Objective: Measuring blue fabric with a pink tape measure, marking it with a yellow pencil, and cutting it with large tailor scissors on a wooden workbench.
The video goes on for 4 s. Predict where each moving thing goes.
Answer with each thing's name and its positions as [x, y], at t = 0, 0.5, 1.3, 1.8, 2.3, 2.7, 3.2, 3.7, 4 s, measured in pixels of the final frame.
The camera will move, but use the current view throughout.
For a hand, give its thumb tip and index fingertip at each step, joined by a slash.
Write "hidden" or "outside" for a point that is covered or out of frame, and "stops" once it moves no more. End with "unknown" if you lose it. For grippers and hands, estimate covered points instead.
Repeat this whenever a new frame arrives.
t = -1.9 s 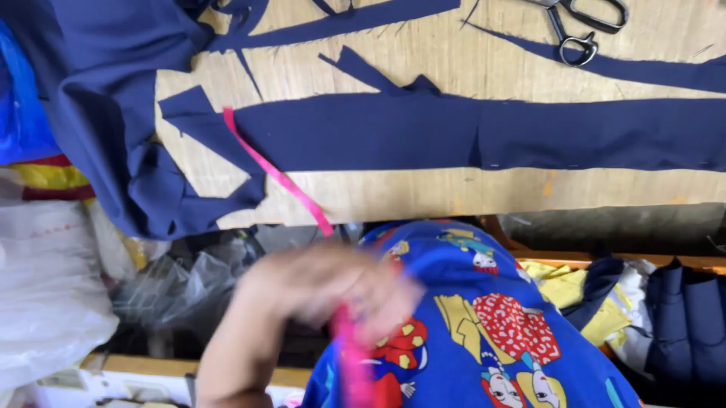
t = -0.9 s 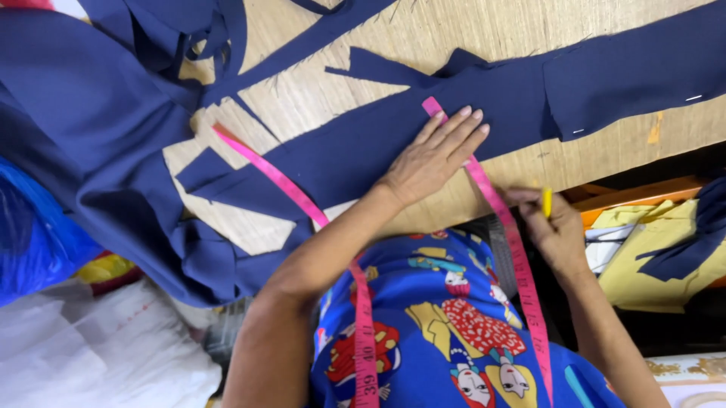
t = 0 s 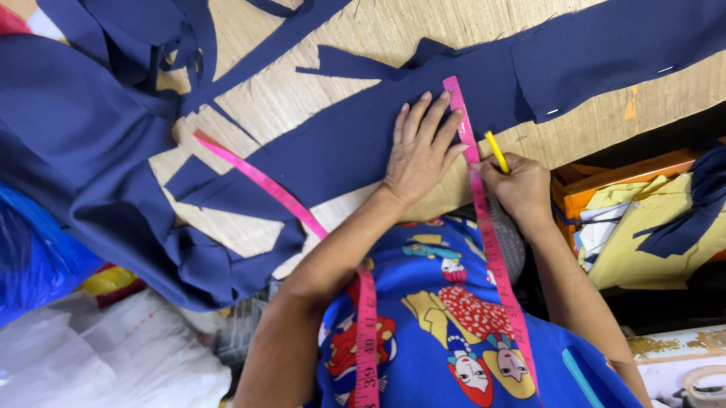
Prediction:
pink tape measure: [475, 176] [475, 168] [469, 161] [469, 166] [413, 199] [398, 208] [391, 206] [392, 199] [390, 198]
yellow pencil: [497, 153] [496, 148] [490, 107] [476, 99] [456, 229] [430, 237] [421, 219] [384, 140] [391, 143]
left hand: [467, 145]/[463, 110] [468, 140]/[460, 107] [464, 138]/[458, 105] [462, 140]/[458, 108] [403, 164]/[396, 136] [386, 173]/[378, 146] [387, 171]/[375, 140] stops
right hand: [481, 166]/[485, 165] [479, 163]/[485, 161] [465, 97]/[465, 85] [455, 91]/[444, 83] [437, 209]/[424, 202] [413, 221]/[400, 211] [407, 206]/[389, 200] [362, 130]/[353, 125] [385, 130]/[364, 125]

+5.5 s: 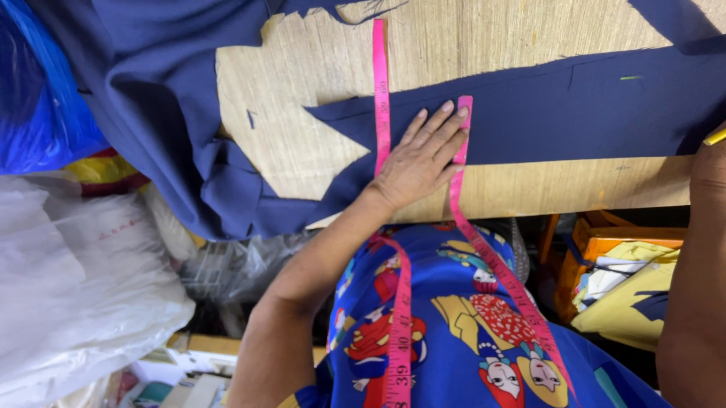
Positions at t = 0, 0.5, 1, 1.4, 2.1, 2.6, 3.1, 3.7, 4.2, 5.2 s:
pink tape measure: hidden [458, 190] [458, 193] [459, 185] [462, 184] [468, 189] [464, 183] [473, 195] [380, 209] [343, 212]
yellow pencil: hidden hidden [708, 195] [514, 135] [494, 161] [471, 157] [468, 153] [499, 185] [397, 185] [373, 241]
long navy fabric panel: [635, 108] [635, 108] [635, 108] [635, 108] [635, 108] [602, 115] [553, 121] stops

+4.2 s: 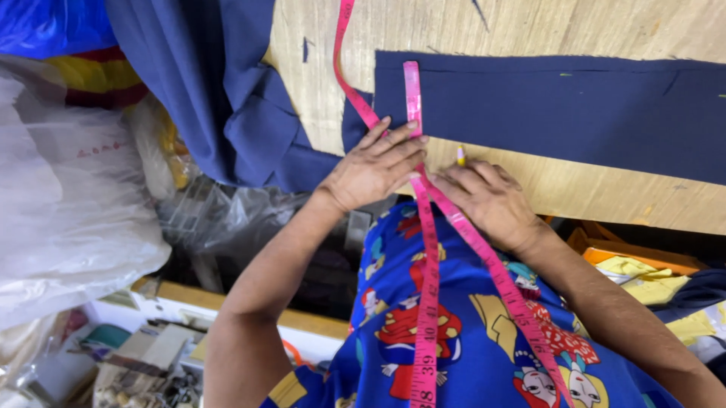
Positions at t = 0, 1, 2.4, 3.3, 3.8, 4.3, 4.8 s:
pink tape measure: [424, 181] [411, 174] [407, 176] [450, 172] stops
yellow pencil: [461, 159] [381, 217] [397, 155] [671, 115] [674, 118] [720, 131] [664, 122]
long navy fabric panel: [647, 116] [647, 116] [647, 116] [701, 121] [698, 121] outside [626, 113]
left hand: [422, 176]/[429, 153] [389, 163]/[376, 133] [379, 156]/[373, 122] [407, 81]/[390, 64] [398, 77]/[374, 60] [384, 68]/[360, 47] [381, 73]/[368, 50]
right hand: [447, 195]/[434, 176] [397, 200]/[396, 194] [474, 143]/[457, 136] [578, 110]/[590, 85] [579, 107]/[589, 84] [625, 97]/[625, 72] [627, 101]/[653, 82]

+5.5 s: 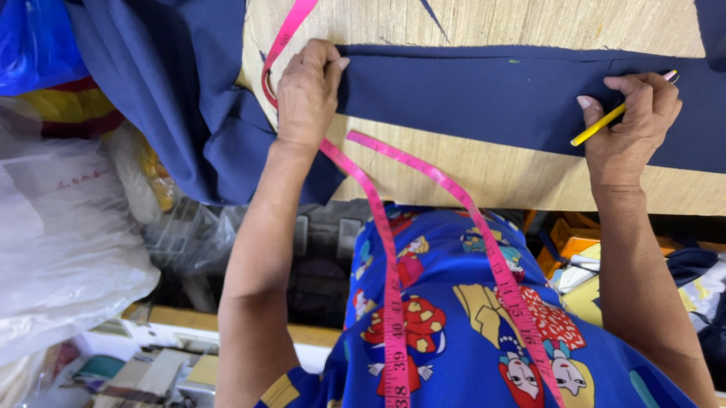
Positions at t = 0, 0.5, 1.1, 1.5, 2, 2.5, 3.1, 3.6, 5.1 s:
yellow pencil: [615, 114] [655, 110] outside outside hidden hidden hidden hidden hidden
long navy fabric panel: [579, 104] [670, 115] [681, 116] [681, 116] [681, 116] [704, 97] outside stops
left hand: [345, 61]/[333, 64] [374, 69]/[366, 48] [468, 111]/[457, 47] [597, 101]/[576, 41] [699, 99]/[685, 27] outside outside outside outside
right hand: [585, 97]/[612, 83] [592, 97]/[612, 80] outside outside outside outside outside outside outside

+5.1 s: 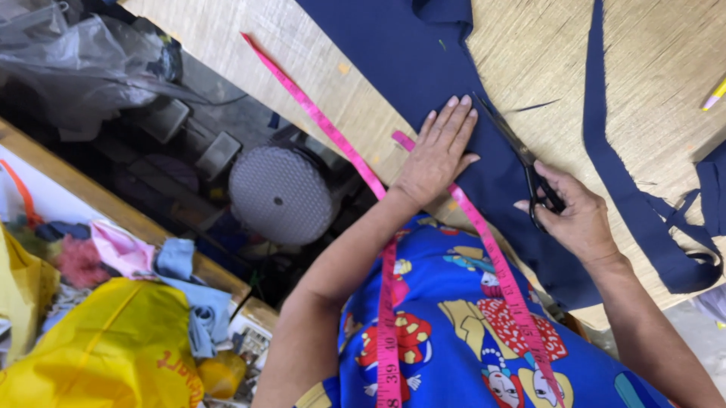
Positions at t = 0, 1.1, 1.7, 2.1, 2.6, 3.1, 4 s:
black-handled tailor scissors: [525, 159] [497, 116] [493, 118] [485, 109] [469, 91] [449, 66] [407, 27]
left hand: [479, 156]/[474, 113] [474, 158]/[473, 113] [425, 75]/[374, 30] [427, 76]/[376, 28] [426, 75]/[378, 26] [420, 73]/[376, 24] [415, 76]/[381, 30]
right hand: [527, 204]/[539, 164] [502, 171]/[513, 127] [496, 170]/[510, 123] [492, 163]/[501, 118] [476, 144]/[488, 99] [461, 123]/[471, 76] [420, 87]/[431, 42]

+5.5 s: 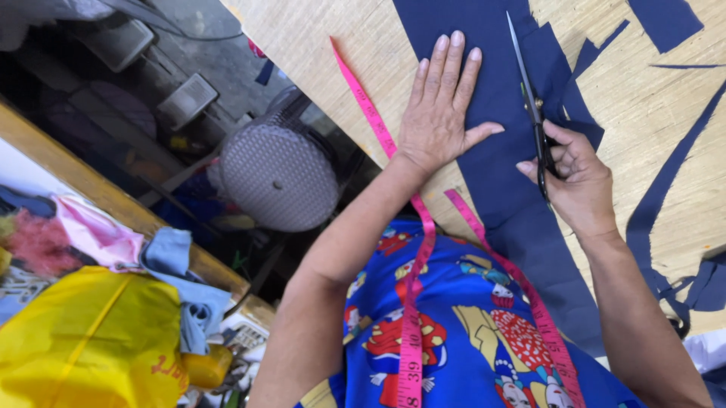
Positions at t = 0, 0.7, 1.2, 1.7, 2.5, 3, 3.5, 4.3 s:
black-handled tailor scissors: [532, 108] [528, 93] [522, 69] [515, 53] [515, 97] [509, 80] [501, 54] outside
left hand: [507, 130]/[477, 50] [496, 49]/outside [496, 52]/outside [498, 66]/outside outside outside stops
right hand: [519, 165]/[545, 121] [513, 151]/[540, 106] [506, 129]/[533, 84] [496, 117]/[527, 69] [502, 154]/[528, 108] [492, 139]/[521, 93] [486, 115]/[515, 68] [460, 56]/[490, 4]

